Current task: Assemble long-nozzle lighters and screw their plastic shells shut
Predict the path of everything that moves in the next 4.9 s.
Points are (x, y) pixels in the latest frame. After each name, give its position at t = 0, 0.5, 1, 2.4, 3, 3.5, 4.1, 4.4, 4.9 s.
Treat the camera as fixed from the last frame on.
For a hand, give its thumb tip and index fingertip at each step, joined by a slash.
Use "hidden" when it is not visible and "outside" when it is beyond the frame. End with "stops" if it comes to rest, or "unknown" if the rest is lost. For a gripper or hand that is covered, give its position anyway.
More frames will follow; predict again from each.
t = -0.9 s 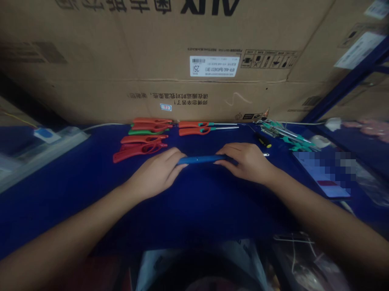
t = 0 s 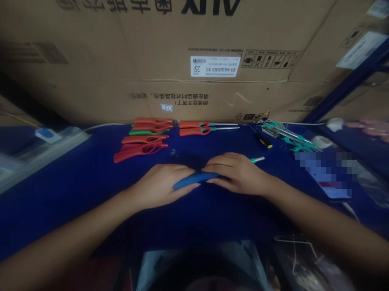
blue plastic shell half: (196, 178) (194, 169) (196, 165) (192, 169) (190, 167) (191, 167) (194, 166) (196, 169) (198, 168)
blue long-nozzle lighter body: (203, 177) (202, 169) (204, 165) (202, 168) (201, 167) (202, 166) (204, 164) (205, 168) (207, 167)
left hand: (197, 185)/(194, 182) (192, 178)/(195, 171) (190, 172)/(195, 165) (190, 174)/(189, 175) (192, 177)/(183, 180) (194, 175)/(189, 176) (190, 175)/(193, 169) (190, 178)/(192, 168) (189, 177)/(191, 167)
right hand: (210, 181)/(203, 172) (214, 169)/(212, 162) (216, 166)/(215, 159) (217, 167)/(215, 168) (216, 167)/(214, 171) (216, 166)/(214, 166) (222, 164)/(216, 158) (220, 166)/(217, 164) (223, 166)/(220, 163)

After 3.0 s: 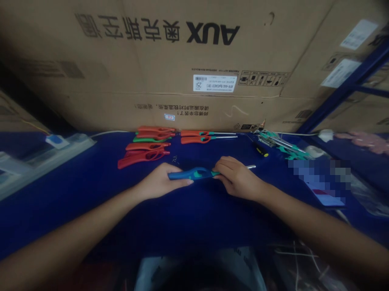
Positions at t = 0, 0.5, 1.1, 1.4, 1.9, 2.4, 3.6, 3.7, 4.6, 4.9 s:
blue plastic shell half: (191, 174) (192, 174) (195, 172) (196, 175) (198, 174) (197, 176) (205, 183) (208, 183) (212, 183) (212, 183)
blue long-nozzle lighter body: (202, 174) (203, 173) (204, 171) (205, 175) (207, 174) (208, 175) (215, 180) (218, 181) (223, 182) (223, 182)
black and yellow screwdriver: (260, 150) (260, 150) (260, 150) (260, 150) (260, 150) hidden (209, 149) (213, 145) (220, 152) (221, 152)
tiny metal screw: hidden hidden hidden hidden hidden hidden (182, 165) (186, 162) (197, 167) (195, 167)
left hand: (193, 183)/(184, 187) (194, 181)/(190, 182) (191, 180)/(194, 175) (191, 184)/(193, 174) (189, 184)/(192, 174) (184, 183)/(188, 178) (196, 195)/(201, 186) (198, 194)/(204, 183) (190, 168)/(196, 167) (190, 168)/(196, 168)
right hand: (216, 174)/(213, 177) (216, 172)/(213, 173) (221, 171)/(215, 165) (219, 173)/(216, 171) (222, 173)/(220, 170) (249, 148)/(254, 140) (208, 144)/(207, 148) (219, 133)/(217, 140) (234, 135)/(225, 145) (235, 134)/(227, 144)

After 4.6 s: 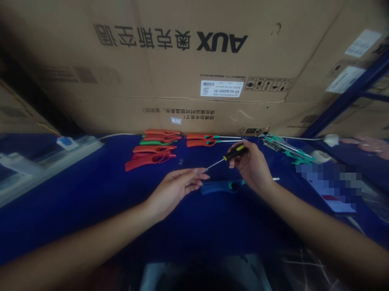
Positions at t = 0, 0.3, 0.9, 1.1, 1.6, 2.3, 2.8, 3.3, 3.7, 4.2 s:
black and yellow screwdriver: (230, 155) (230, 155) (231, 158) (232, 158) (236, 157) (237, 158) (238, 158) (240, 161) (237, 161) (236, 158)
tiny metal screw: (205, 171) (203, 170) (201, 175) (203, 175) (205, 178) (206, 180) (206, 180) (206, 184) stops
left hand: (199, 171)/(205, 170) (199, 171)/(204, 171) (204, 173)/(205, 177) (204, 175)/(204, 177) (205, 183)/(205, 182) (207, 184)/(205, 185) (206, 185)/(205, 186) (207, 187)/(206, 190) (209, 189)/(206, 190) (208, 187)/(206, 183)
right hand: (242, 139)/(233, 148) (244, 138)/(235, 147) (244, 139)/(235, 150) (243, 139)/(235, 150) (249, 136)/(240, 148) (249, 135)/(241, 149) (248, 136)/(240, 150) (245, 145)/(236, 145) (230, 168)/(231, 141) (233, 159)/(245, 134)

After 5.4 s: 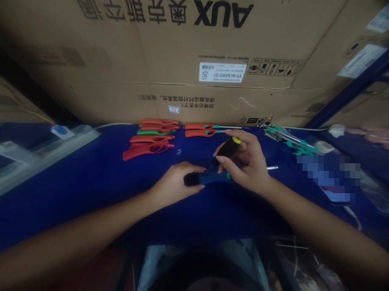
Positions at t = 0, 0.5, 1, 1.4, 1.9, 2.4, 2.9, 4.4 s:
black and yellow screwdriver: (224, 153) (215, 152) (222, 151) (222, 150) (226, 152) (220, 151) (228, 153) (221, 152)
left hand: (201, 185)/(207, 172) (205, 184)/(212, 175) (204, 184)/(209, 172) (208, 186)/(210, 171) stops
right hand: (218, 161)/(225, 134) (208, 162)/(203, 137) (215, 161)/(217, 135) (214, 160)/(217, 131) (218, 158)/(216, 131) (226, 150)/(215, 126) (219, 157)/(217, 138) (226, 151)/(215, 130)

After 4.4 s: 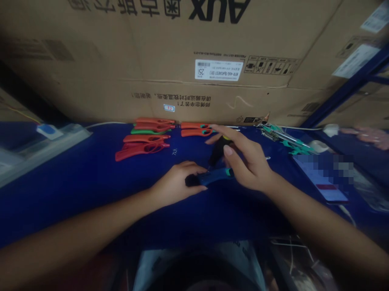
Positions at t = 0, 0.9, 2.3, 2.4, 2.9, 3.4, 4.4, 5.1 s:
right hand: (223, 151)/(211, 129) (218, 158)/(213, 141) (221, 154)/(205, 135) (214, 163)/(212, 145) (223, 154)/(213, 137) (224, 154)/(208, 136) (225, 152)/(211, 137) (214, 160)/(212, 144)

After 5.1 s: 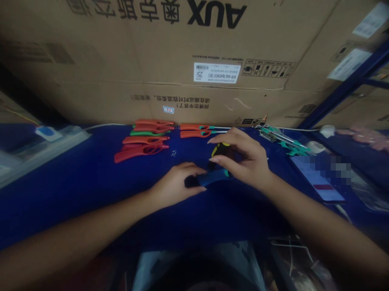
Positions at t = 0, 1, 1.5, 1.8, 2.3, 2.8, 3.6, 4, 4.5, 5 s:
blue plastic shell half: (209, 177) (209, 178) (211, 180) (211, 181) (211, 180) (208, 181) (207, 181) (205, 177) (204, 161) (200, 140)
blue long-nozzle lighter body: (218, 175) (216, 176) (219, 181) (216, 183) (219, 181) (214, 182) (212, 181) (216, 173) (214, 161) (209, 140)
black and yellow screwdriver: (219, 154) (213, 155) (215, 157) (215, 162) (215, 158) (222, 165) (221, 163) (254, 123) (254, 144) (252, 143)
left hand: (205, 189)/(207, 174) (205, 189)/(208, 174) (205, 188)/(210, 176) (205, 187)/(209, 178) (206, 189)/(210, 177) (207, 189)/(209, 178) (205, 188)/(206, 178) (195, 190)/(200, 178) (191, 164)/(196, 161) unknown
right hand: (212, 161)/(210, 145) (219, 156)/(203, 133) (217, 161)/(203, 143) (211, 168)/(203, 156) (217, 160)/(202, 142) (208, 170)/(211, 158) (206, 169)/(207, 153) (243, 126)/(245, 118) (255, 151)/(250, 145) (252, 148)/(250, 143)

